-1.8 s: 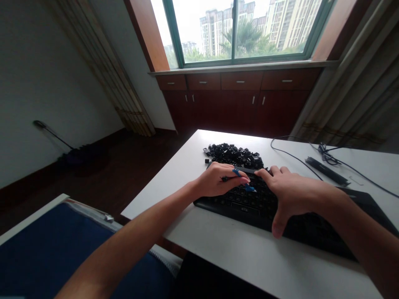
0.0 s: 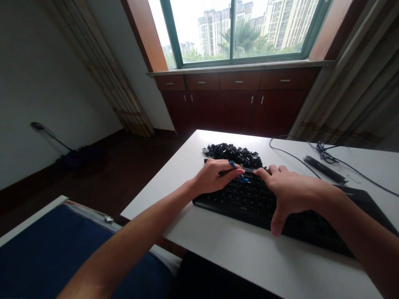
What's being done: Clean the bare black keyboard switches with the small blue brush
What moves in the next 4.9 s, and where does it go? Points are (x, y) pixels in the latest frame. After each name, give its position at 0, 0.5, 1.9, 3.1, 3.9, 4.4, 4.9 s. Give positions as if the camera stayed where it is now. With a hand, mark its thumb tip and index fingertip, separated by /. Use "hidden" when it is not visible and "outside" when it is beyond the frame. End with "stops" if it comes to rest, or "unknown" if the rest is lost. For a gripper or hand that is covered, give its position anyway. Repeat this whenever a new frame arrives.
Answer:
small blue brush: (238, 172) (236, 168) (238, 170) (236, 171) (236, 168) (231, 161) (233, 165)
left hand: (242, 173)/(244, 174) (240, 168)/(243, 168) (241, 170)/(243, 174) (240, 170)/(242, 173) (240, 168)/(241, 169) (234, 163)/(236, 162) (237, 165)/(238, 165)

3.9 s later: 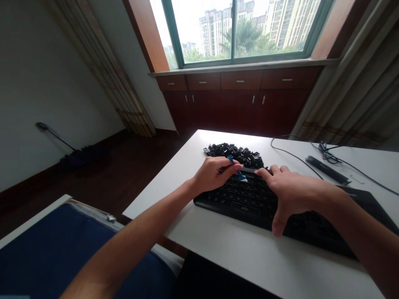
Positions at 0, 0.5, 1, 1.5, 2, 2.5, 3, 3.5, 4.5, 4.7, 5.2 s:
small blue brush: (236, 168) (231, 161) (233, 165) (231, 163) (234, 165) (233, 162) (233, 165) (236, 168) (234, 168) (233, 166) (231, 162)
left hand: (240, 168)/(241, 169) (234, 163)/(236, 162) (237, 165)/(238, 165) (235, 161)/(234, 164) (237, 164)/(237, 166) (236, 163)/(236, 164) (236, 163)/(237, 164) (239, 166)/(240, 168) (239, 166)/(240, 170) (237, 165)/(239, 165) (234, 162)/(232, 165)

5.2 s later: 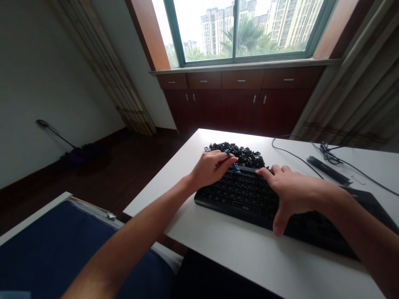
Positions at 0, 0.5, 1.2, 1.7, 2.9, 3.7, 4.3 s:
small blue brush: (233, 161) (231, 161) (232, 161) (229, 161) (222, 156) (226, 164) (225, 161)
left hand: (235, 161)/(233, 165) (235, 162)/(236, 162) (235, 161)/(234, 163) (231, 161)/(234, 162) (223, 157)/(228, 156) (226, 163)/(230, 164) (226, 163)/(231, 162)

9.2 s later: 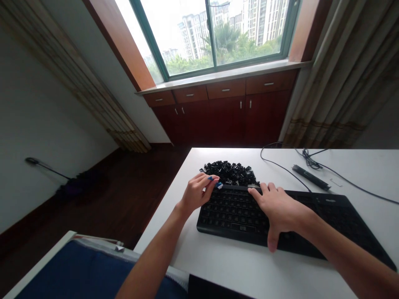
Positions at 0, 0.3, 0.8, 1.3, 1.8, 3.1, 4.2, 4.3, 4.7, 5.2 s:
small blue brush: (215, 182) (216, 183) (219, 187) (215, 184) (219, 185) (215, 183) (211, 180) (208, 178) (214, 185) (209, 181)
left hand: (215, 183)/(220, 180) (217, 185)/(221, 183) (219, 186)/(223, 185) (216, 183)/(220, 181) (219, 183)/(223, 183) (216, 184)/(220, 182) (211, 182)/(214, 180) (208, 180)/(212, 177) (217, 186)/(217, 188) (210, 182)/(212, 180)

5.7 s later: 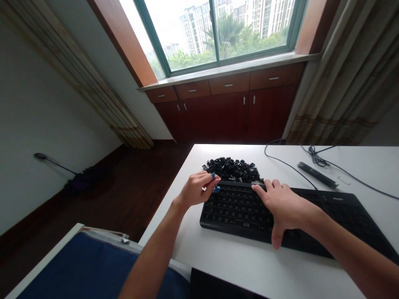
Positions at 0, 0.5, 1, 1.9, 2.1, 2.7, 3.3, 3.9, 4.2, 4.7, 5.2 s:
small blue brush: (214, 183) (214, 179) (210, 176) (210, 175) (209, 174) (210, 183) (209, 177) stops
left hand: (218, 183)/(218, 185) (213, 181)/(218, 177) (212, 178)/(213, 178) (211, 175)/(208, 180) (211, 175)/(211, 177) (213, 181)/(213, 184) stops

